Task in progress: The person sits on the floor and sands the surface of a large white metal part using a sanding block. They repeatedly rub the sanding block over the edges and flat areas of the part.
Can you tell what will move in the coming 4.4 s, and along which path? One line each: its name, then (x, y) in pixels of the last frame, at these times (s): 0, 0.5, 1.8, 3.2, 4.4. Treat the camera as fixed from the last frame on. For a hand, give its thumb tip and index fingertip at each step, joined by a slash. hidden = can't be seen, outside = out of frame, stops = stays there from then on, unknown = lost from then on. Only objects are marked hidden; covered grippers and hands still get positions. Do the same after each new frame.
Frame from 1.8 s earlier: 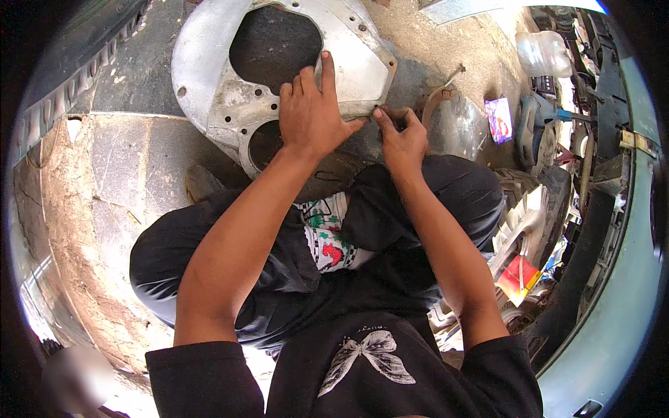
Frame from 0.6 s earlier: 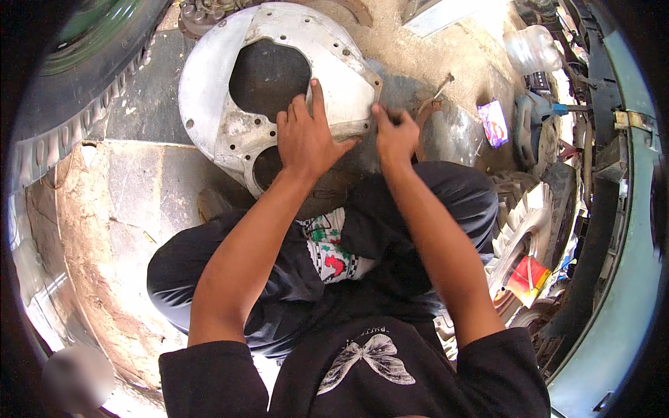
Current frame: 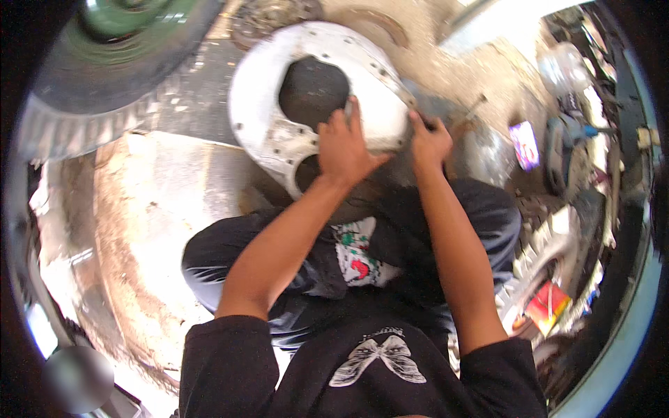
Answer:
reddish-brown folded sandpaper: (423, 119) (411, 104) (410, 116) (423, 116) (426, 108)
right hand: (409, 110)/(421, 116) (398, 96)/(411, 100) (398, 109)/(406, 112) (410, 110)/(419, 115) (413, 104)/(424, 107)

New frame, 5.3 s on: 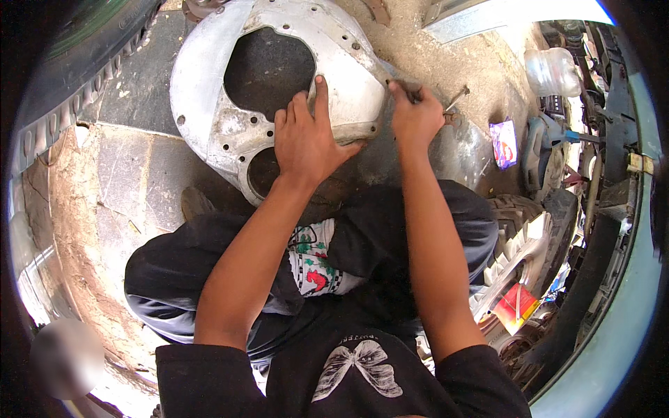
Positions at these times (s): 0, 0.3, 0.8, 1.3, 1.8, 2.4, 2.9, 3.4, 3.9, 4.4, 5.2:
reddish-brown folded sandpaper: (407, 91) (409, 83) (407, 82) (403, 103) (408, 85) (405, 91) (393, 127) (396, 66) (395, 82) (381, 60) (379, 54)
right hand: (391, 84)/(401, 88) (393, 74)/(403, 79) (393, 76)/(405, 79) (391, 95)/(397, 98) (391, 80)/(398, 84) (387, 85)/(399, 88) (375, 115)/(389, 119) (380, 62)/(394, 63) (377, 80)/(391, 75) (368, 67)/(375, 58) (367, 60)/(375, 51)

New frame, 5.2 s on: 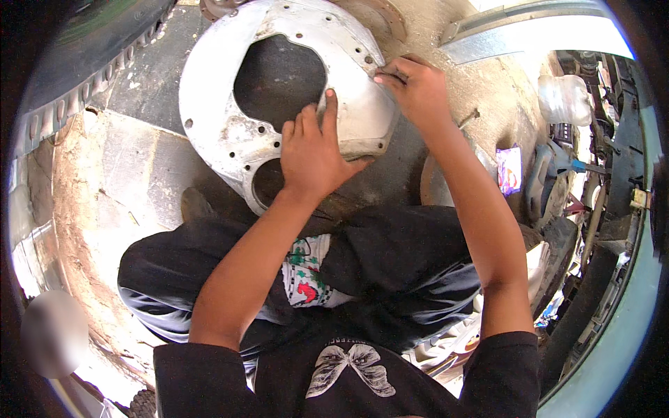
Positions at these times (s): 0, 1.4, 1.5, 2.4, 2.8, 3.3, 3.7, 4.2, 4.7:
reddish-brown folded sandpaper: (390, 75) (394, 90) (393, 87) (374, 55) (374, 59) (385, 55) (382, 55) (366, 92) (316, 117)
left hand: (361, 162)/(327, 90) (361, 161)/(326, 93) (361, 160)/(326, 93) (366, 160)/(333, 92) (367, 163)/(334, 92) (365, 158)/(334, 89) (365, 160)/(330, 91) (358, 139)/(328, 84) (313, 124)/(316, 110)
right hand: (377, 80)/(386, 72) (377, 91)/(387, 82) (378, 94)/(387, 85) (359, 61)/(369, 54) (356, 63)/(368, 55) (367, 56)/(377, 53) (363, 55)/(378, 53) (354, 95)/(362, 90) (321, 127)/(319, 114)

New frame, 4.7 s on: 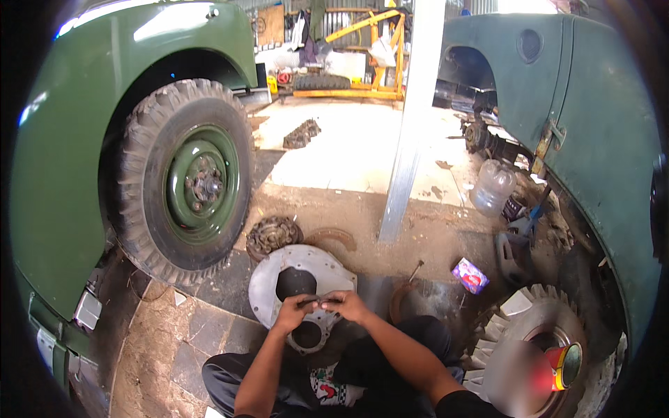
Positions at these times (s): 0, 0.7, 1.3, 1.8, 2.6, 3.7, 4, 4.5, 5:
reddish-brown folded sandpaper: (318, 302) (315, 312) (316, 303) (315, 303) (314, 302) (309, 306) (309, 307) (306, 309) (316, 301)
left hand: (316, 304)/(318, 299) (323, 316)/(319, 304) (313, 304)/(312, 300) (304, 303)/(303, 294) (296, 298)/(298, 290) (298, 300)/(296, 292) (297, 299)/(294, 291) (293, 299)/(293, 295) (306, 304)/(308, 302)
right hand: (322, 306)/(320, 301) (324, 314)/(328, 309) (317, 299)/(326, 298) (324, 288)/(328, 294) (318, 294)/(317, 289) (311, 308)/(312, 300) (310, 308)/(313, 304) (306, 313)/(307, 307) (316, 302)/(322, 288)

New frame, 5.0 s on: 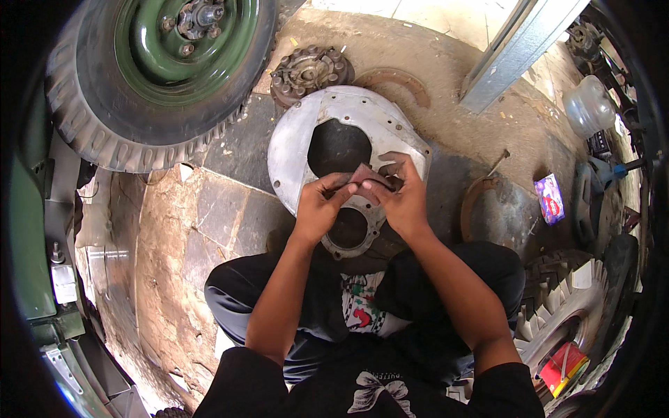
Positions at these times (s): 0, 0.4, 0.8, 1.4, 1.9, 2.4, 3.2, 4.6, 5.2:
reddish-brown folded sandpaper: (369, 182) (350, 171) (386, 152) (370, 199) (371, 230) (366, 221) (370, 228) (343, 220) (315, 199)
left hand: (354, 186)/(357, 180) (336, 175)/(339, 173) (341, 163)/(349, 172) (321, 166)/(307, 148) (321, 170)/(307, 150) (318, 170)/(305, 151) (318, 168)/(307, 149) (287, 173)/(280, 177) (277, 177)/(286, 181)
right hand: (369, 183)/(381, 161) (376, 175)/(373, 151) (386, 160)/(382, 142) (358, 240)/(364, 191) (356, 266)/(368, 216) (362, 253)/(367, 206) (381, 247)/(366, 214) (350, 241)/(340, 207) (320, 225)/(317, 186)

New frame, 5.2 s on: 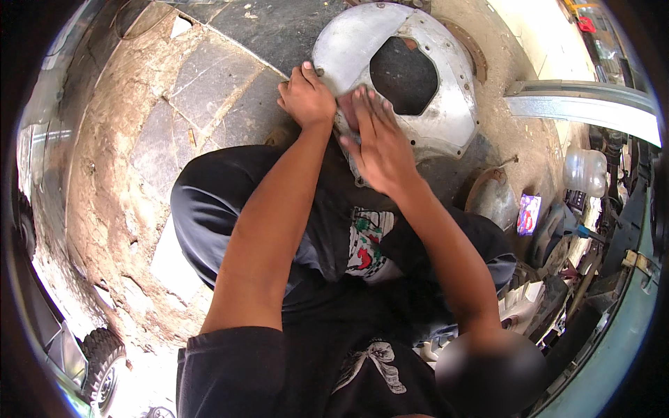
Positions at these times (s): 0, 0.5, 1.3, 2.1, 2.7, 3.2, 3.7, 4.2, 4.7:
reddish-brown folded sandpaper: (352, 108) (351, 93) (355, 106) (356, 116) (401, 107) (398, 117) (383, 106) (349, 127) (343, 116)
left hand: (305, 64)/(306, 73) (304, 63)/(309, 71) (303, 66)/(309, 74) (339, 89)/(335, 74) (385, 101)/(379, 90) (391, 120)/(392, 106) (326, 54)/(311, 42) (333, 57)/(311, 50) (333, 56)/(309, 51)
right hand: (345, 138)/(361, 94) (342, 122)/(360, 78) (339, 140)/(363, 100) (373, 135)/(372, 118) (399, 112)/(396, 104) (397, 114)/(396, 107) (386, 116)/(391, 100) (345, 153)/(349, 112) (335, 158)/(345, 106)

